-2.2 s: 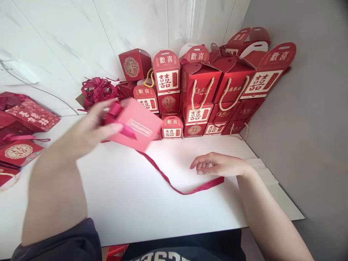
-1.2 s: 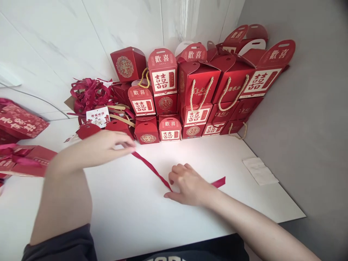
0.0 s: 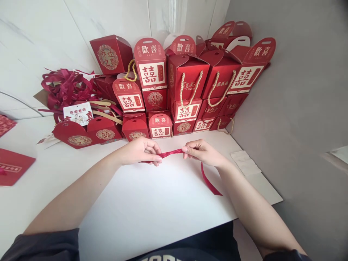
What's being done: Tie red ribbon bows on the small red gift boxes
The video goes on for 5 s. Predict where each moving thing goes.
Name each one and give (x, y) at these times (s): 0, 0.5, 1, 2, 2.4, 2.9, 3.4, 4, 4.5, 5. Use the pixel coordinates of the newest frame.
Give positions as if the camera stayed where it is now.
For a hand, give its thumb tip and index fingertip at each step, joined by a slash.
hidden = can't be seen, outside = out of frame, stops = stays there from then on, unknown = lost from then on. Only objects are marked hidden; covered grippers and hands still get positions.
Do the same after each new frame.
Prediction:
red satin ribbon: (177, 152) (173, 165) (174, 172) (172, 155) (171, 151) (174, 153) (170, 138) (174, 151) (192, 157) (189, 157)
small red gift box with red cord handle: (136, 128) (136, 128) (136, 128) (136, 128) (136, 128) (136, 128) (136, 128) (136, 128) (136, 129) (149, 154)
left hand: (164, 161)/(160, 158) (172, 167)/(168, 171) (174, 174)/(171, 177) (167, 163)/(178, 157) (170, 155)/(179, 152) (164, 150)/(173, 151) (153, 140)/(151, 147) (168, 154)/(167, 161) (137, 124)/(132, 116) (153, 144)/(151, 144)
right hand: (183, 149)/(185, 159) (174, 159)/(169, 166) (176, 173)/(178, 175) (178, 160)/(173, 145) (172, 160)/(169, 165) (178, 161)/(172, 170) (198, 141)/(192, 138) (173, 168)/(168, 142) (183, 140)/(182, 147) (181, 146)/(182, 157)

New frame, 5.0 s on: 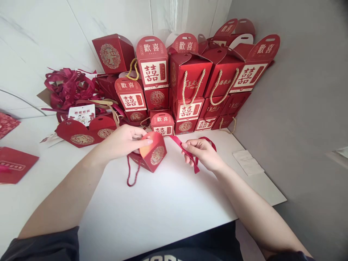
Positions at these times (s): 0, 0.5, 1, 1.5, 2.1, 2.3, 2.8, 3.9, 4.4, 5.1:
red satin ribbon: (191, 155) (187, 166) (183, 170) (177, 163) (178, 173) (178, 176) (176, 173) (183, 172) (182, 171) (167, 153)
small red gift box with red cord handle: (151, 152) (157, 158) (164, 161) (164, 169) (166, 170) (164, 172) (165, 171) (166, 173) (166, 172) (171, 166)
left hand: (155, 143)/(153, 142) (161, 149)/(171, 151) (169, 157)/(167, 164) (167, 159)/(165, 148) (156, 154)/(161, 143) (156, 157)/(161, 148) (160, 150)/(164, 145) unknown
right hand: (183, 144)/(184, 155) (176, 155)/(182, 167) (177, 158)/(180, 165) (182, 159)/(170, 156) (178, 159)/(169, 169) (176, 161)/(169, 171) (173, 158)/(166, 168) (187, 157)/(189, 159) (182, 174)/(186, 171) (191, 158)/(196, 161)

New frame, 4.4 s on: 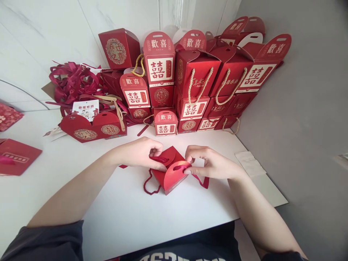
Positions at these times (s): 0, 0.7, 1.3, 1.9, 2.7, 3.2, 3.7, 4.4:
red satin ribbon: (186, 169) (171, 151) (170, 154) (173, 153) (176, 150) (177, 149) (179, 149) (175, 130)
small red gift box with red cord handle: (170, 170) (175, 163) (178, 160) (177, 160) (179, 158) (180, 158) (181, 157) (184, 157)
left hand: (168, 168)/(153, 157) (160, 144)/(150, 152) (168, 157)/(159, 158) (169, 161)/(159, 161) (124, 167)/(124, 164) (127, 157)/(129, 160) (122, 137)/(127, 122) (188, 118)/(182, 118)
right hand: (186, 172)/(190, 169) (195, 156)/(200, 160) (190, 150)/(195, 156) (195, 147)/(201, 155) (213, 130)/(215, 134) (232, 117)/(239, 116) (241, 114)/(251, 109) (206, 111)/(203, 122)

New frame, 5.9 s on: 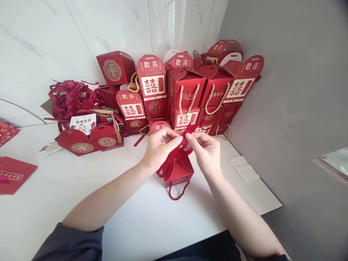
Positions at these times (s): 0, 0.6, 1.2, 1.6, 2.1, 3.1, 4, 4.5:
red satin ribbon: (183, 141) (194, 124) (196, 122) (198, 125) (195, 127) (178, 148) (201, 166) (181, 158)
small red gift box with red cord handle: (178, 170) (177, 168) (184, 165) (182, 167) (183, 168) (182, 169) (181, 170) (186, 164)
left hand: (183, 138)/(178, 139) (172, 178)/(188, 147) (187, 164)/(190, 154) (185, 166)/(189, 162) (186, 166)/(190, 165) (186, 168)/(183, 170) (188, 160)/(189, 166) (190, 167)/(173, 169)
right hand: (187, 136)/(187, 141) (212, 100)/(214, 113) (216, 100)/(207, 110) (213, 98)/(214, 114) (209, 99)/(211, 115) (186, 162)/(177, 156) (188, 169)/(191, 176) (157, 187)/(159, 190)

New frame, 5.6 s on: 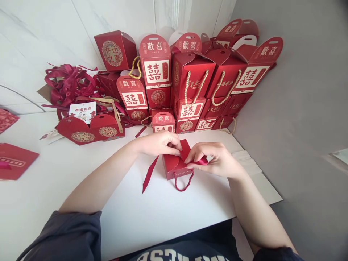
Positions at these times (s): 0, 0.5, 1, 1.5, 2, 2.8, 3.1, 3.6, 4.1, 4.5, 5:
red satin ribbon: (182, 158) (182, 155) (182, 156) (184, 164) (179, 165) (181, 156) (186, 147) (187, 153) (186, 154) (180, 158) (179, 158)
left hand: (182, 154)/(180, 156) (179, 151)/(178, 153) (179, 159)/(179, 157) (179, 159)/(181, 161) (177, 152)/(175, 157) (177, 152)/(176, 157) (176, 153)/(176, 157) (177, 156)/(176, 161) (179, 158)/(180, 162) (178, 162)/(169, 164) (163, 160)/(160, 165)
right hand: (190, 168)/(202, 168) (190, 162)/(198, 164) (188, 164)/(194, 164) (186, 150)/(182, 152) (184, 152)/(182, 154) (188, 149)/(184, 147) (213, 131)/(209, 127) (192, 140)/(190, 154) (187, 152)/(191, 158) (189, 153)/(196, 159) (194, 153)/(202, 157)

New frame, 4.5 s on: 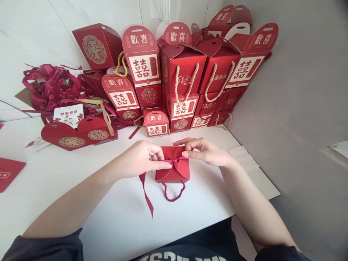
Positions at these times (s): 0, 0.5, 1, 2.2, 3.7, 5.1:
red satin ribbon: (174, 161) (173, 160) (173, 160) (173, 154) (166, 157) (171, 155)
left hand: (172, 165)/(162, 168) (157, 164)/(154, 168) (158, 161)/(156, 165) (168, 154)/(170, 154) (173, 153)/(170, 153) (165, 159)/(155, 156)
right hand: (183, 154)/(191, 160) (188, 154)/(197, 158) (189, 154)/(195, 156) (191, 155)/(192, 160) (175, 145)/(175, 151) (187, 145)/(185, 143)

